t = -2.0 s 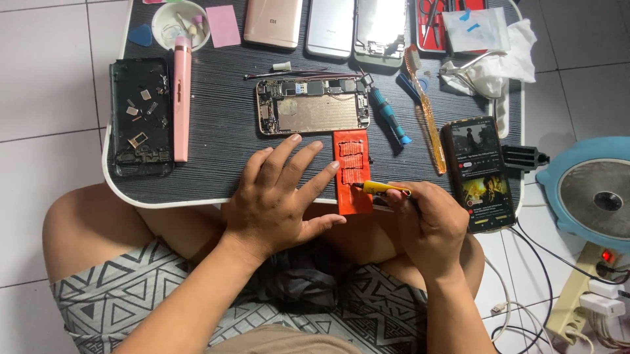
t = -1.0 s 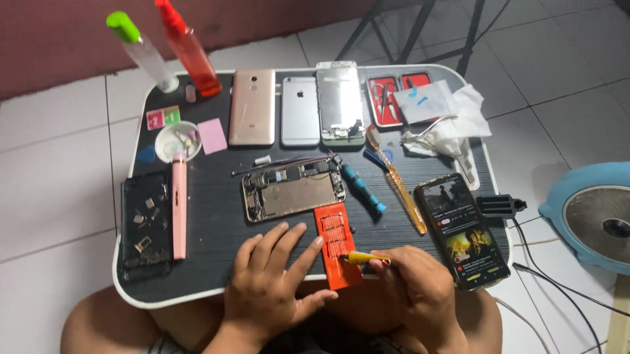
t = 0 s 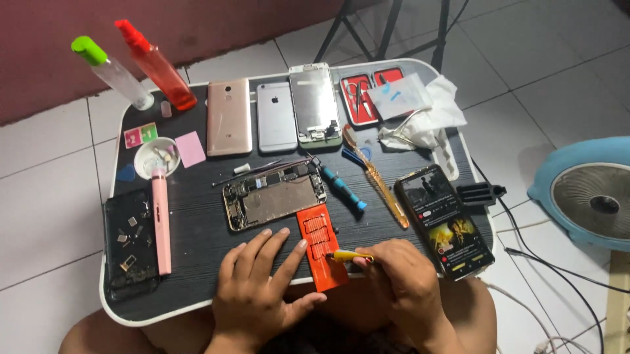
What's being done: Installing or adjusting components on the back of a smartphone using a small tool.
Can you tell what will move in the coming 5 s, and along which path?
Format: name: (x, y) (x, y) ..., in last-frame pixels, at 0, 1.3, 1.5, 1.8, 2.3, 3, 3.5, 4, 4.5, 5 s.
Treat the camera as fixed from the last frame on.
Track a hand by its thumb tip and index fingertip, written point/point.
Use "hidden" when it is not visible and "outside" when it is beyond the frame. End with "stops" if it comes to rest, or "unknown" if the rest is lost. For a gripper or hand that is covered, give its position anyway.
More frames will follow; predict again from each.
yellow glue tube: (348, 256) (350, 257) (350, 257) (352, 256) (350, 257) (353, 255) (353, 255) (356, 253) (381, 245) (382, 254)
left hand: (325, 297)/(303, 244) (327, 298)/(303, 245) (327, 299)/(303, 246) (328, 298)/(303, 245) (328, 297)/(303, 245) (327, 297)/(303, 244) (319, 293)/(304, 244) (327, 299)/(296, 229) (328, 297)/(304, 214) (327, 296)/(302, 213)
right hand: (365, 261)/(359, 252) (364, 262)/(361, 254) (362, 261)/(358, 254) (365, 260)/(359, 253) (363, 261)/(358, 254) (365, 260)/(361, 253) (365, 260)/(362, 254) (367, 259)/(364, 253) (394, 258)/(388, 242) (396, 264)/(390, 253)

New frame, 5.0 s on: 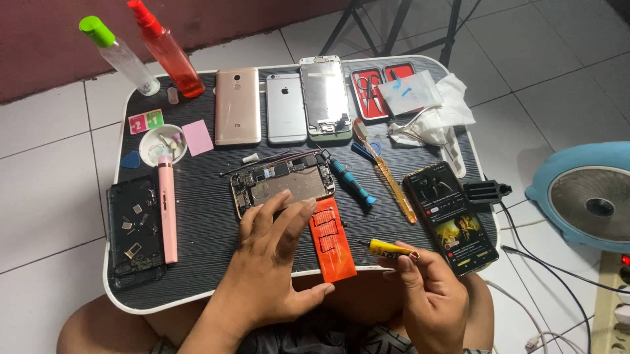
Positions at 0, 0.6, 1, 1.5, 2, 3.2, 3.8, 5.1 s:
yellow glue tube: (389, 250) (391, 252) (362, 255) (358, 256) (356, 257) (360, 255) stops
left hand: (333, 290)/(313, 206) (335, 286)/(317, 207) (345, 296)/(308, 211) stops
right hand: (403, 260)/(396, 248) (403, 259)/(403, 240) (369, 263)/(367, 247) (372, 260)/(367, 253) (369, 257)/(364, 252) (373, 256)/(370, 252) stops

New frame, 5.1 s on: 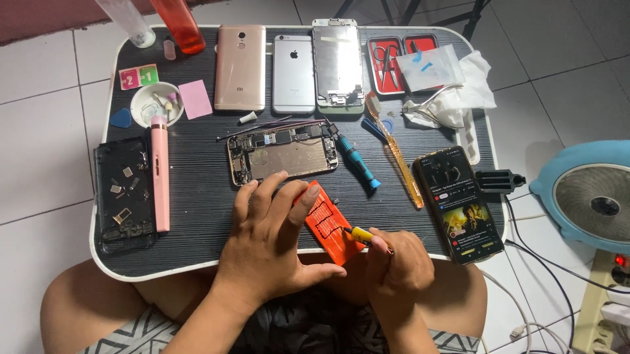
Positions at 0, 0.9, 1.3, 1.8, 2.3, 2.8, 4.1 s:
orange phone battery: (329, 224) (329, 223) (330, 224) (330, 223) (329, 224) (327, 224) (326, 241)
left hand: (345, 277)/(314, 192) (345, 277)/(314, 192) (345, 277)/(315, 193) (345, 277)/(314, 192) (345, 275)/(314, 191) (344, 276)/(314, 189) (368, 301)/(368, 284)
right hand: (379, 240)/(375, 236) (382, 243)/(376, 236) (381, 242)/(375, 237) (382, 243)/(375, 235) (383, 243)/(378, 239) (372, 239)/(372, 236) (380, 276)/(385, 222)

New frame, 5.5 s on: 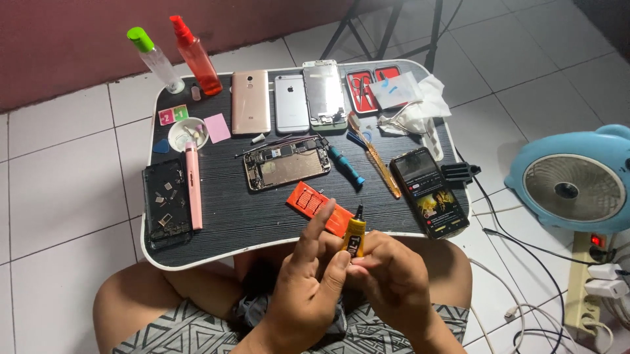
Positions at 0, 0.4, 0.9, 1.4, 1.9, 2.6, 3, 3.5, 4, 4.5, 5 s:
yellow glue tube: (354, 236) (349, 235) (362, 218) (354, 213) stops
left hand: (346, 260)/(328, 205) (348, 256)/(322, 211) (334, 239)/(315, 180) (330, 236)/(320, 184) (328, 235)/(322, 190) (329, 235)/(324, 194) (330, 236)/(323, 195) (331, 234)/(323, 194) stops
right hand: (353, 269)/(358, 268) (359, 255)/(330, 221) (370, 226)/(367, 232) (358, 217)/(371, 226) (359, 215)/(375, 229) (358, 216)/(373, 228) (360, 217)/(374, 228) stops

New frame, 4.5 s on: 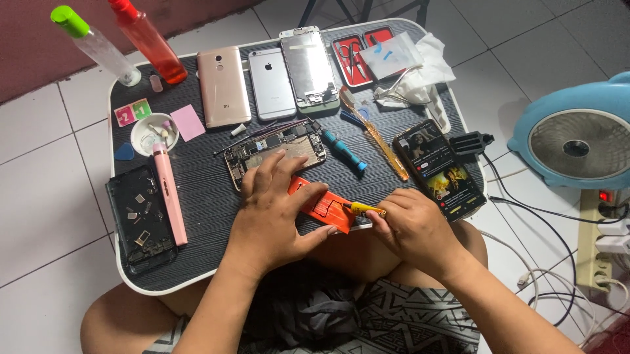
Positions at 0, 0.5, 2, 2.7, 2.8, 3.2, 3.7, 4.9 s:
left hand: (333, 232)/(323, 192) (331, 233)/(324, 193) (333, 231)/(325, 190) (331, 231)/(321, 190) (330, 231)/(321, 190) (333, 231)/(320, 190) (345, 219)/(310, 198) (331, 225)/(307, 201)

